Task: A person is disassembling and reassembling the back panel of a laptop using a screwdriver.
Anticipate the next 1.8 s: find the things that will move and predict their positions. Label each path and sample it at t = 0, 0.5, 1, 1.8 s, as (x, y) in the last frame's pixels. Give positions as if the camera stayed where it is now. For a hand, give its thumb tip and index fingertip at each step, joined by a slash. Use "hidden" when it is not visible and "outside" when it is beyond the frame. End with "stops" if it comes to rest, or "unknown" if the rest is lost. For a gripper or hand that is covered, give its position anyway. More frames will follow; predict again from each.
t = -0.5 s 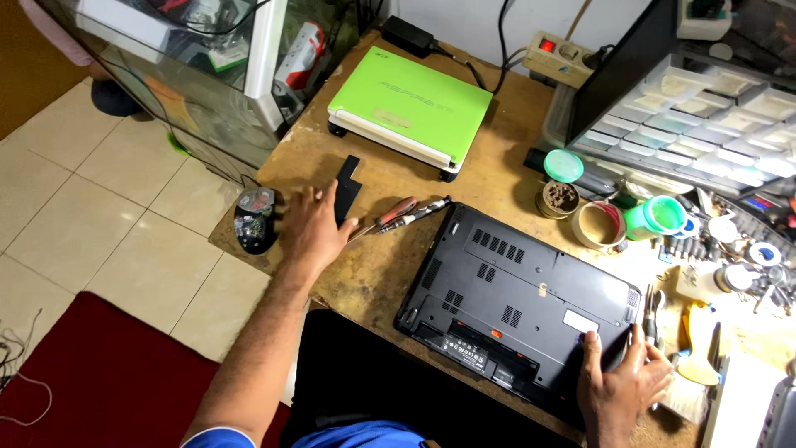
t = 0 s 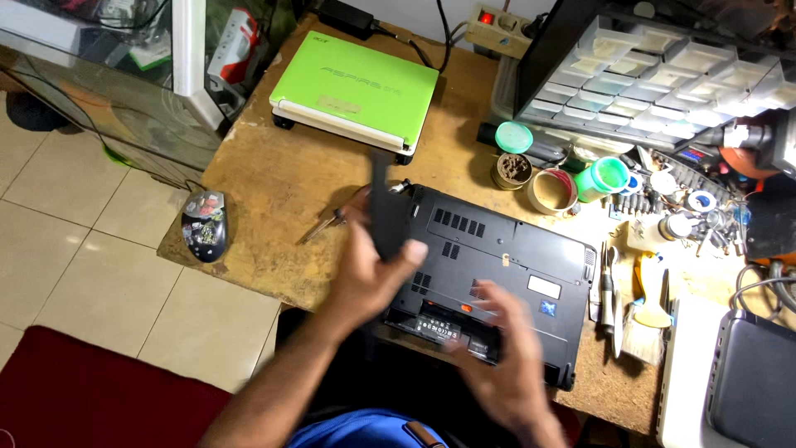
black laptop battery: (387, 236) (472, 310) (456, 331) (461, 324)
left hand: (420, 245)/(393, 205) (385, 272)/(388, 240) (403, 328)/(403, 313) (439, 334)/(445, 308)
right hand: (447, 342)/(480, 286) (479, 343)/(498, 297) (462, 355)/(471, 317) (454, 352)/(468, 318)

